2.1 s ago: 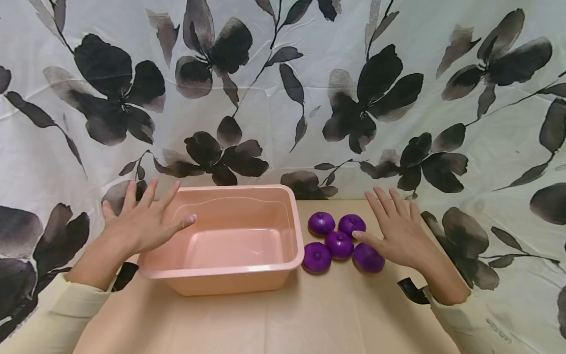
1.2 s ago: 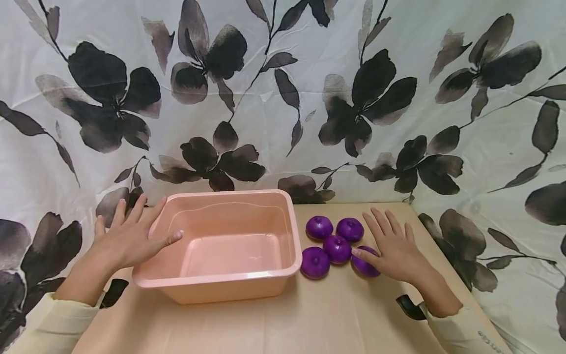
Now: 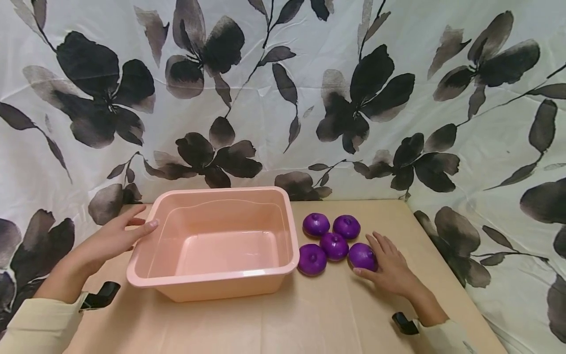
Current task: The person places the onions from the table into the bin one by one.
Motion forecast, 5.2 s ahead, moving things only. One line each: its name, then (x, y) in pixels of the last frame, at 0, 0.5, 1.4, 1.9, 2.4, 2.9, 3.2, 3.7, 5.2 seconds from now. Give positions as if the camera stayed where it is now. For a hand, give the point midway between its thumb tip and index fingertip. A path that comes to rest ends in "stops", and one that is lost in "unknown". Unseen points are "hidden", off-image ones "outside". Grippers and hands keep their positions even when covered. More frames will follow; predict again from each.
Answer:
purple onion: (363, 258) (363, 257) (366, 263) (360, 266) (349, 259) (334, 245) (324, 244) (304, 247) (250, 226)
left hand: (160, 215) (154, 227) (155, 234) (152, 235) (151, 234) (155, 230) stops
right hand: (367, 253) (368, 254) (371, 265) (366, 268) (356, 261) (341, 248) (330, 248) (314, 249) (258, 230)

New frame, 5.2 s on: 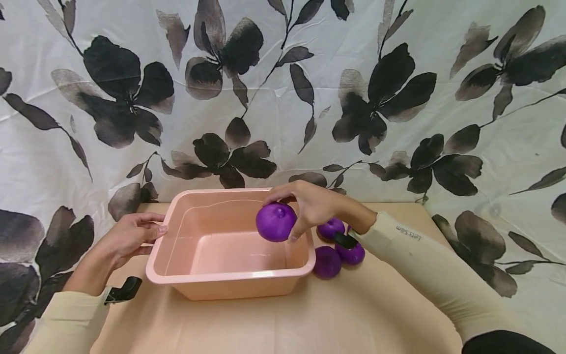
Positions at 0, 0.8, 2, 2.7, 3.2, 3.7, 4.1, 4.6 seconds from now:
purple onion: (276, 222) (242, 219) (211, 221) (206, 224) (201, 229) (203, 234) (205, 236) (216, 239)
right hand: (280, 227) (246, 225) (216, 224) (212, 226) (205, 232) (211, 238) (214, 239) (209, 233)

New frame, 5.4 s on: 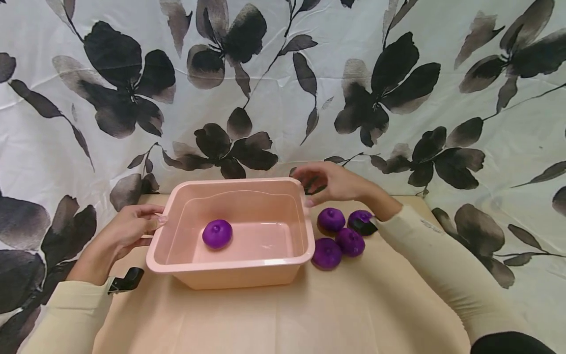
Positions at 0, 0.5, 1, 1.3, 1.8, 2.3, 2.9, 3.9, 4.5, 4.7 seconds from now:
purple onion: (350, 243) (350, 243) (348, 247) (349, 247) (354, 244) (354, 237) (341, 228) (288, 219) (252, 216) (238, 214)
right hand: (304, 191) (363, 233) (356, 248) (354, 249) (361, 246) (360, 241) (348, 231) (295, 223) (258, 219) (245, 219)

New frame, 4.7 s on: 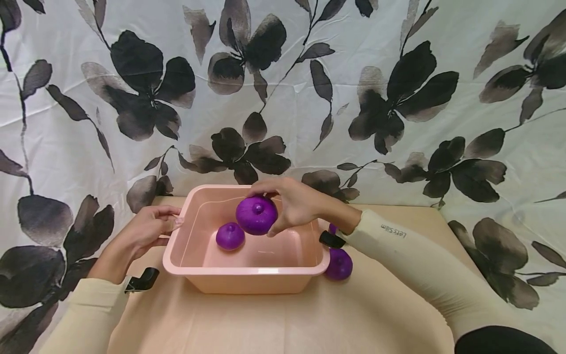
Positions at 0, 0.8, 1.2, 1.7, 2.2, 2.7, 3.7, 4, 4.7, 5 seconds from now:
purple onion: (256, 215) (225, 226) (222, 234) (220, 240) (218, 244) (215, 251) (223, 261) stops
right hand: (262, 220) (230, 231) (228, 240) (227, 245) (226, 248) (223, 254) (252, 208) (315, 198) (349, 261) (343, 260)

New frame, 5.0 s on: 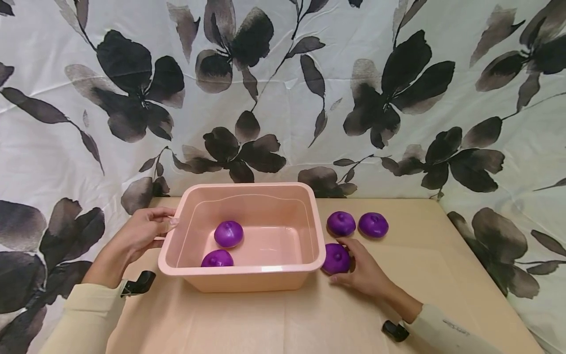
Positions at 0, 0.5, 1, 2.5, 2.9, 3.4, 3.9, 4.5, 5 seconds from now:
purple onion: (336, 259) (335, 257) (342, 248) (308, 232) (289, 217) (259, 203) (240, 205) (246, 214) (251, 221)
right hand: (339, 260) (338, 260) (348, 250) (319, 232) (294, 220) (263, 204) (246, 206) (251, 217) (257, 224)

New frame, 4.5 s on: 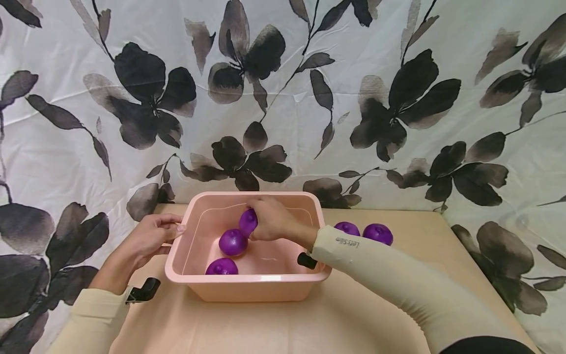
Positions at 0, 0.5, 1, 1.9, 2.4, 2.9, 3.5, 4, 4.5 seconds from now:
purple onion: (249, 221) (254, 228) (259, 236) (262, 253) stops
right hand: (254, 224) (260, 232) (267, 238) (269, 214) (370, 201) (389, 231) (385, 236) (384, 232) (367, 232)

